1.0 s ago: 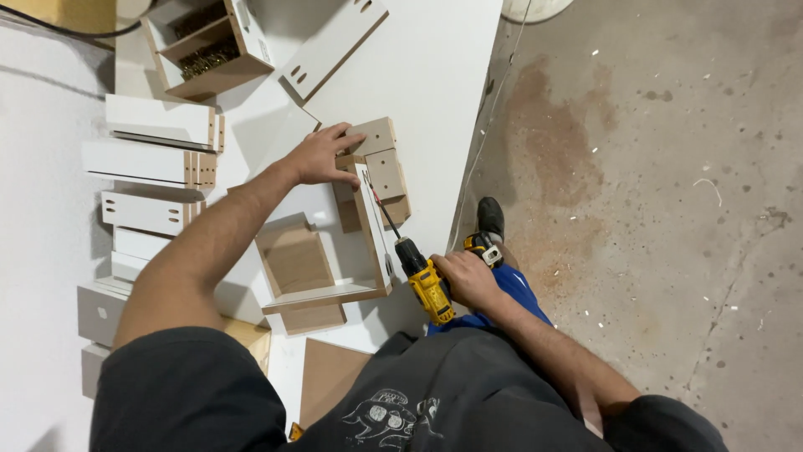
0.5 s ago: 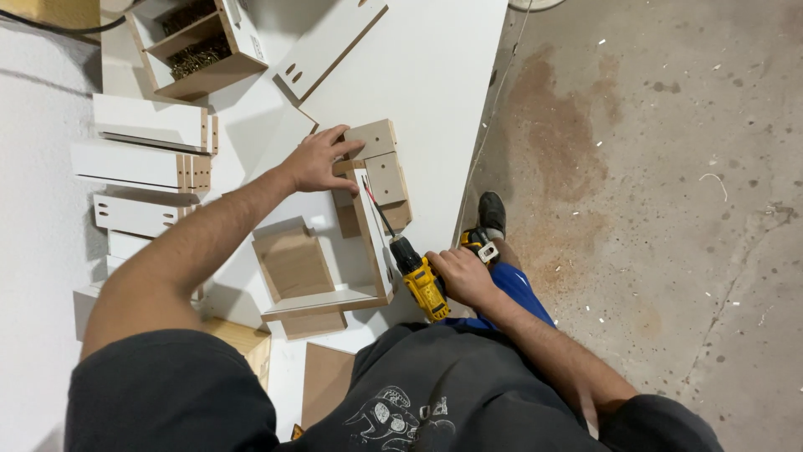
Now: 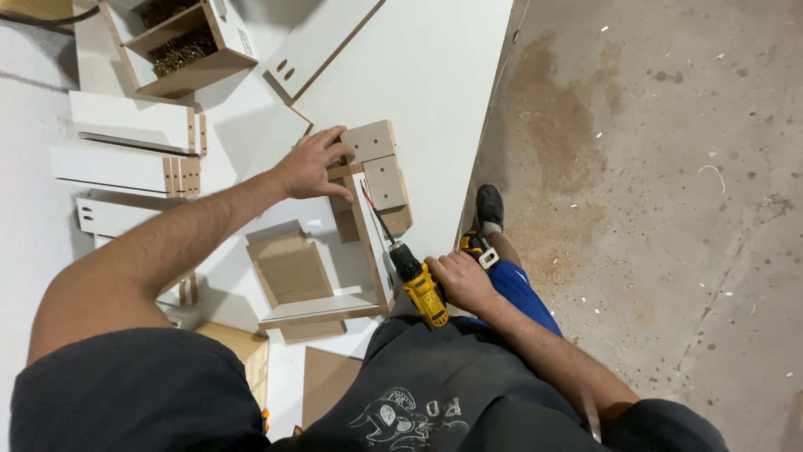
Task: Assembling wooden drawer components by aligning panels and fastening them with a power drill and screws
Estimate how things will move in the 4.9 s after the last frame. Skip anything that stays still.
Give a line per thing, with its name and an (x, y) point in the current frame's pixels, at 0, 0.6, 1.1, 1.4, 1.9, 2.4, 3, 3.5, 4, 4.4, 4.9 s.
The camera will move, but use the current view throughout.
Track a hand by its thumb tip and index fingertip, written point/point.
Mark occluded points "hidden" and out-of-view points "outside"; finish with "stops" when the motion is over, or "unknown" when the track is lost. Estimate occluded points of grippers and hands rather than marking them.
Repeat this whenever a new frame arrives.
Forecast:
yellow and black cordless drill: (423, 294) (422, 288) (419, 286) (419, 286) (418, 286) (419, 283) (476, 241) (491, 148) outside outside (372, 8)
U-shaped wooden drawer frame: (369, 246) (369, 241) (369, 241) (370, 243) (369, 242) (370, 241) (371, 251) (356, 263) (363, 241) (357, 270) (356, 281)
wooden corner jig block with holes: (383, 181) (383, 181) (383, 181) (383, 181) (383, 181) (383, 181) (383, 181) (383, 181) (376, 192) (375, 226) (377, 234)
left hand: (353, 203)/(353, 156) (354, 202)/(343, 169) (355, 203)/(343, 172) (355, 204)/(344, 172) (355, 204)/(343, 172) (354, 205)/(342, 172) (355, 214)/(343, 169) (381, 285)/(353, 263) (376, 269)/(374, 265) (362, 296)/(356, 291) (364, 235)/(363, 233)
right hand: (433, 270)/(427, 262) (434, 268)/(433, 269) (435, 267)/(434, 270) (434, 265)/(433, 270) (433, 265)/(432, 267) (432, 263)/(425, 257) (482, 221)/(477, 202) (469, 141)/(482, 127) (378, 27)/(383, 10) (409, 45)/(409, 0) (356, 220)/(341, 226)

